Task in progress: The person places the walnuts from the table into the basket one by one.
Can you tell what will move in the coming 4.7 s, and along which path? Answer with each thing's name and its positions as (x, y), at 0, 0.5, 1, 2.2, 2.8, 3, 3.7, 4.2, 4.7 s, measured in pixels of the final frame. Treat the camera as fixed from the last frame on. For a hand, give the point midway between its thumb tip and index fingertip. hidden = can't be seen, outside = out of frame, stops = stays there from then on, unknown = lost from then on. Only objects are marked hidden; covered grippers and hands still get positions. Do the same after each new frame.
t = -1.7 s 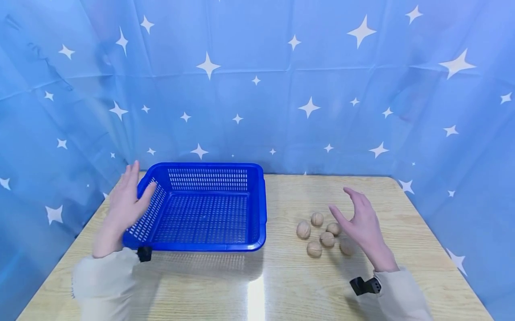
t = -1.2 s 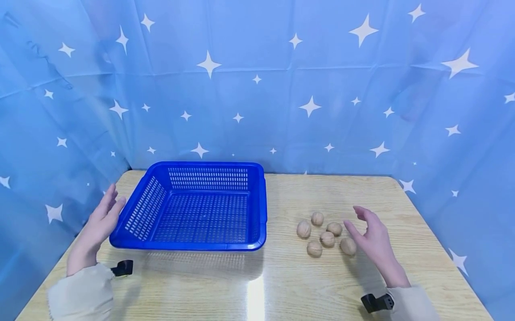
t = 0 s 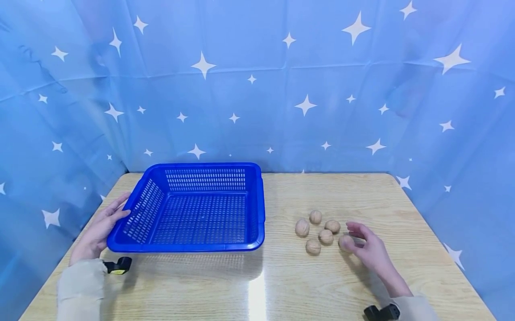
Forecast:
blue plastic basket: (193, 209) (195, 209) (206, 217) (216, 227) stops
walnut: (346, 243) (337, 239) (337, 239) (334, 236) (323, 218) (312, 207) (264, 185) (226, 185) (206, 190)
left hand: (136, 201) (138, 203) (147, 206) (153, 217) stops
right hand: (351, 233) (341, 235) (340, 236) (338, 233) (326, 216) (315, 205) (266, 185) (227, 186) (208, 191)

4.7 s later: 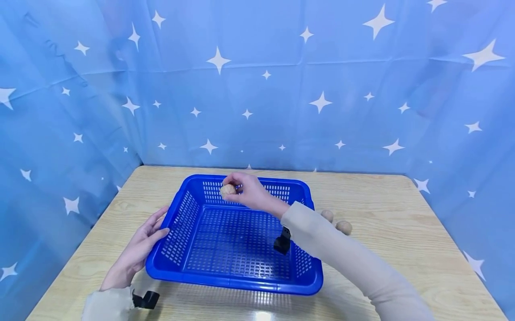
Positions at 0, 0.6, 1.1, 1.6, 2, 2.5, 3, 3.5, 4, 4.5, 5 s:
walnut: (228, 192) (219, 207) (218, 213) stops
right hand: (229, 193) (220, 208) (220, 214) (221, 216) (221, 207) (234, 195) (253, 188) (271, 186) (303, 185) (335, 195) (348, 206)

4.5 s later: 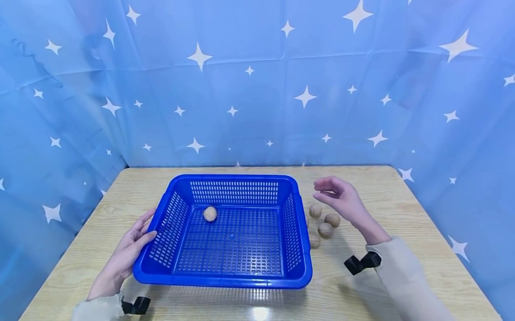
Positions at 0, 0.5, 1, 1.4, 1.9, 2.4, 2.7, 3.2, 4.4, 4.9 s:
walnut: (332, 220) (332, 220) (332, 220) (332, 220) (332, 219) (331, 218) (332, 217) (330, 208) (298, 184) (276, 182)
right hand: (321, 189) (335, 199) (339, 207) (338, 212) (338, 216) (338, 217) (339, 215) (338, 207) (305, 184) (282, 181)

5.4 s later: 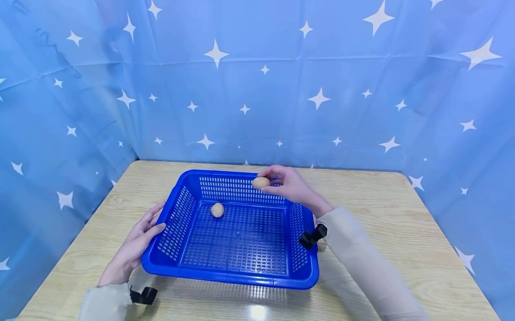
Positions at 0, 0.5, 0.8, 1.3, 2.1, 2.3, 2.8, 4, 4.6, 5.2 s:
walnut: (261, 183) (244, 188) (236, 193) (235, 207) (236, 213) stops
right hand: (266, 184) (248, 188) (241, 194) (239, 209) (240, 215) (242, 214) (242, 207) (274, 188) (310, 180) (331, 198)

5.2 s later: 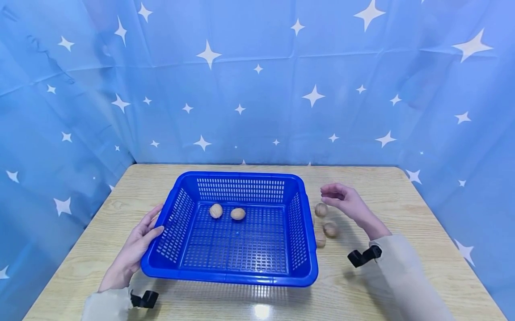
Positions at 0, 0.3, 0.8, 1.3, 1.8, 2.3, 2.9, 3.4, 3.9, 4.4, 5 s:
walnut: (321, 210) (321, 210) (321, 210) (321, 210) (322, 208) (322, 199) (316, 188) (302, 184) (284, 185) (267, 186) (250, 195)
right hand: (328, 195) (329, 200) (328, 203) (327, 205) (328, 205) (329, 197) (321, 186) (308, 182) (288, 185) (272, 186) (253, 196)

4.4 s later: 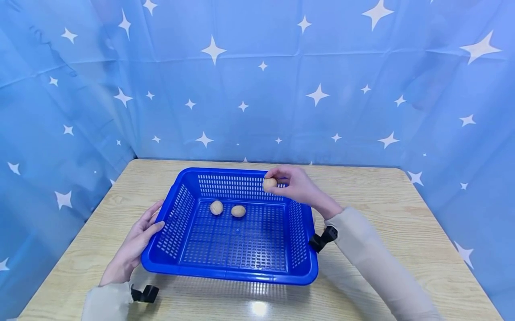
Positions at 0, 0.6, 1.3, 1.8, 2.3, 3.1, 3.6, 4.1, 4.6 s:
walnut: (270, 185) (252, 193) (253, 207) (254, 210) (255, 211) (259, 211) stops
right hand: (274, 185) (254, 195) (257, 207) (258, 209) (258, 211) (260, 208) (261, 197) (272, 190) (296, 185)

